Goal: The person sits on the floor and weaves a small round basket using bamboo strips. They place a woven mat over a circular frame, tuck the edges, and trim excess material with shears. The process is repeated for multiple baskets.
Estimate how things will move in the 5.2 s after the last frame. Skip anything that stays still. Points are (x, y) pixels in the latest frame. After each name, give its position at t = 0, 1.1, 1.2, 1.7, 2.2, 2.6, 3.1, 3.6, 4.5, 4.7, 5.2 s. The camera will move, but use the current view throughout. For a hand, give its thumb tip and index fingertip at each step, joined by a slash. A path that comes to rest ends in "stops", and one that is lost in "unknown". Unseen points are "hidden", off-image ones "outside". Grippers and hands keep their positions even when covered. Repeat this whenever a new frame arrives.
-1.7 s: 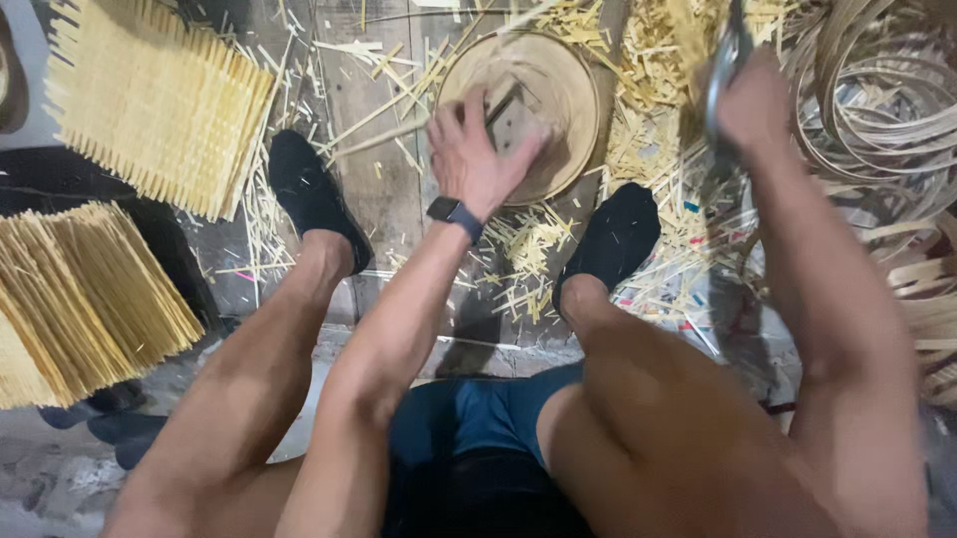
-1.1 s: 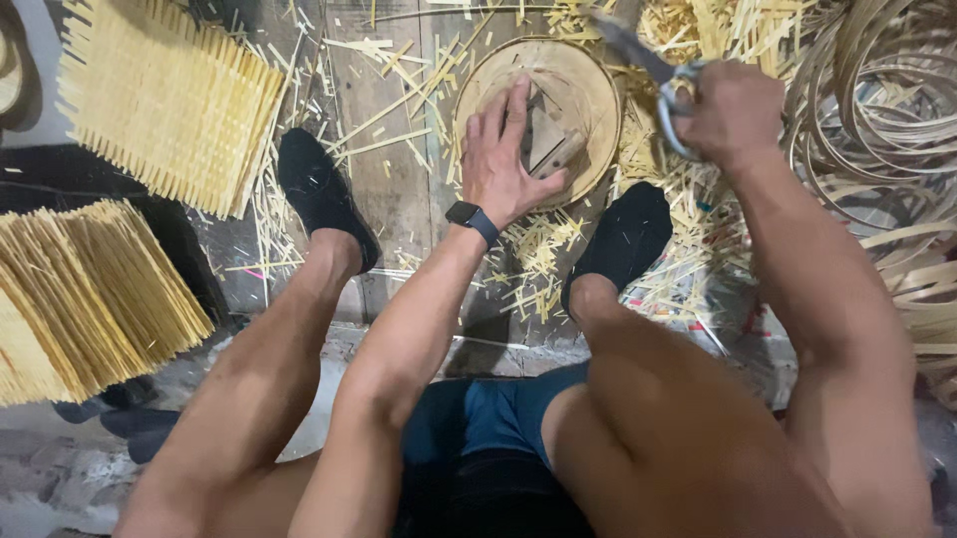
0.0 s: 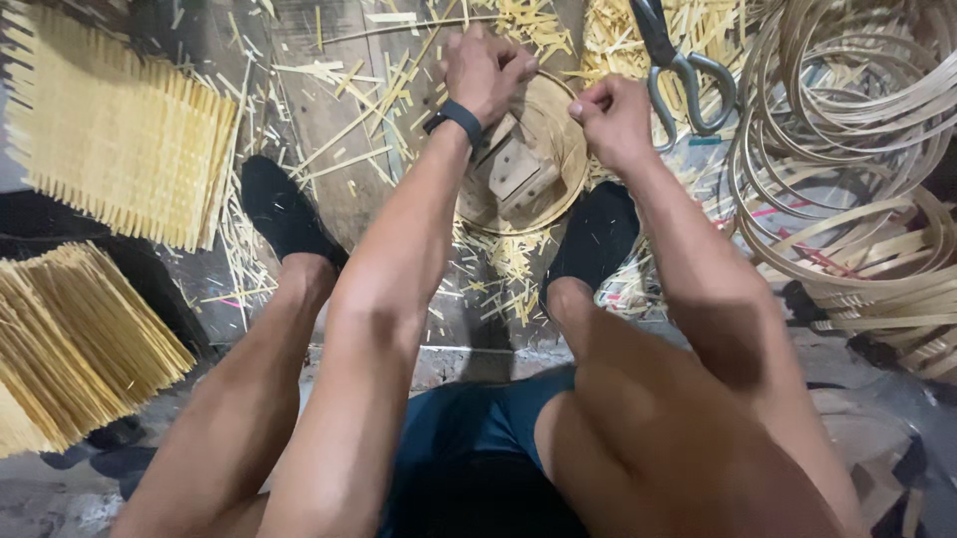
round wooden mold with handle: (517, 155) (503, 146) (505, 144) (553, 169) (646, 197) (705, 215) (689, 213) (743, 235) (633, 174) (532, 134) (463, 119)
small round woven basket: (517, 158) (508, 138) (510, 135) (541, 113) (495, 115) outside hidden hidden hidden hidden hidden
left hand: (527, 60)/(518, 59) (470, 181)/(475, 172) (472, 180)/(475, 172) (521, 164)/(498, 118) (427, 75)/(421, 78) outside outside outside (553, 105)/(563, 127) (468, 92)/(471, 83) (215, 156)/(187, 141)
right hand: (573, 106)/(585, 107) (573, 162)/(577, 166) (572, 162)/(578, 165) (566, 173)/(562, 130) (718, 196)/(660, 128) (756, 235)/(722, 177) (734, 250)/(707, 186) (777, 275)/(772, 225) (709, 205)/(667, 161) (625, 123)/(591, 106) (550, 153)/(538, 173)

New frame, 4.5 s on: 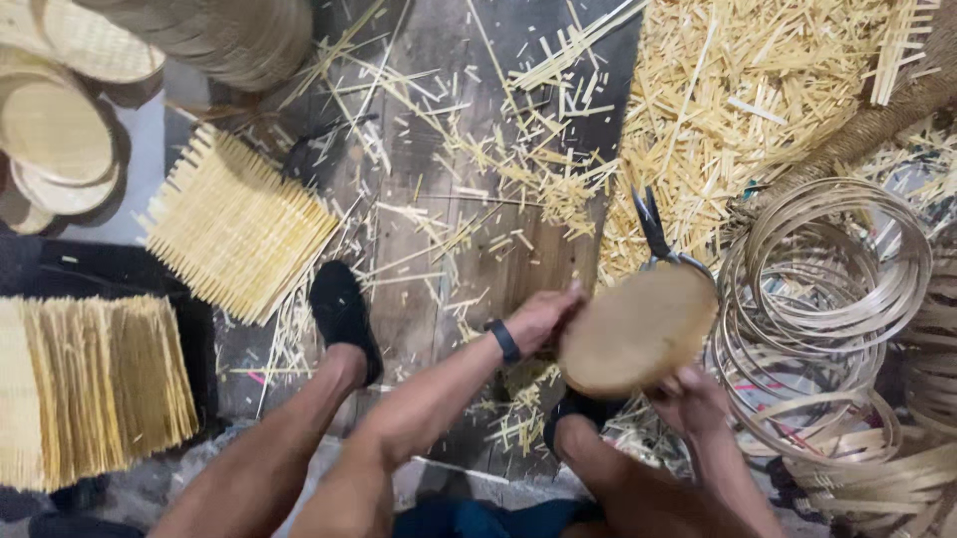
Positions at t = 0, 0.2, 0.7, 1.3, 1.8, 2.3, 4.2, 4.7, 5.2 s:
round wooden mold with handle: (639, 330) (564, 290) (512, 272) (493, 269) (493, 269) hidden hidden hidden hidden
square woven bamboo mat: (236, 223) (236, 223) (236, 223) (215, 228) (378, 202) (520, 267) (521, 307) stops
thin bamboo hoop: hidden hidden hidden hidden hidden hidden (761, 319) (673, 293) (585, 287)
left hand: (570, 276)/(576, 293) (507, 256)/(509, 250) (286, 264)/(268, 249) (262, 260)/(255, 254) (371, 273)/(379, 258) (456, 273)/(440, 256) (569, 282)/(599, 270) (569, 352)/(583, 346) (471, 245)/(494, 259)
right hand: (693, 369)/(658, 330) (628, 296)/(603, 281) (565, 310)/(552, 324) (586, 319)/(569, 322) (612, 291)/(587, 294) (583, 294)/(593, 291) (894, 236)/(921, 289) (784, 247)/(745, 257) (719, 255)/(689, 290)

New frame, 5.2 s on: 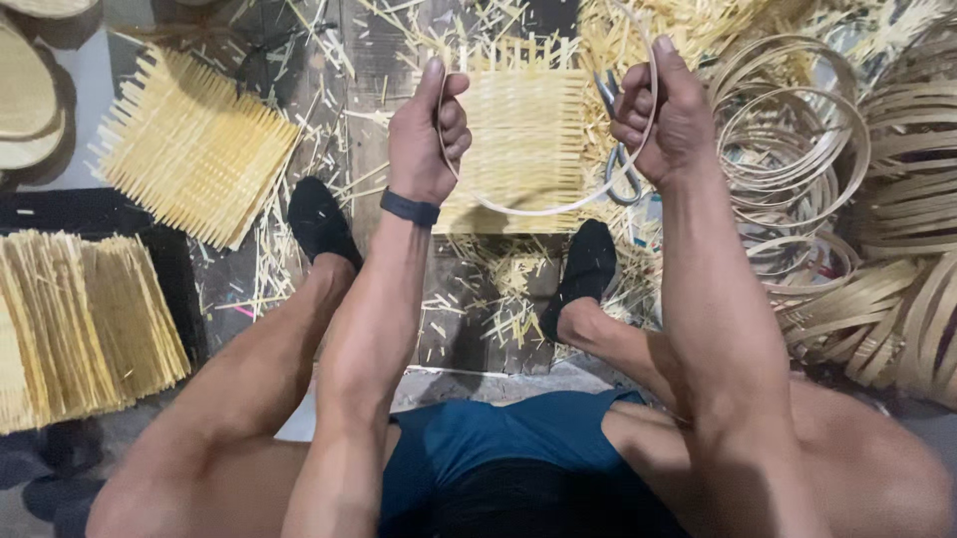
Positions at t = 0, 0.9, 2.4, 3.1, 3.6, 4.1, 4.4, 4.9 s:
square woven bamboo mat: (501, 143) (501, 143) (501, 143) (469, 149) (489, 120) (481, 117) (479, 103) (477, 116)
thin bamboo hoop: (547, 99) (493, 144) (483, 159) (485, 157) (497, 140) (495, 139) (486, 130) (487, 140)
left hand: (428, 68)/(454, 87) (418, 122)/(414, 117) (418, 164)/(412, 152) (422, 143)/(409, 137) unknown
right hand: (672, 35)/(646, 83) (570, 124)/(573, 120) (547, 143)/(554, 129) (478, 200)/(492, 131) (478, 184)/(460, 148) (451, 200)/(455, 148) (453, 189)/(453, 142) (504, 47)/(512, 78)

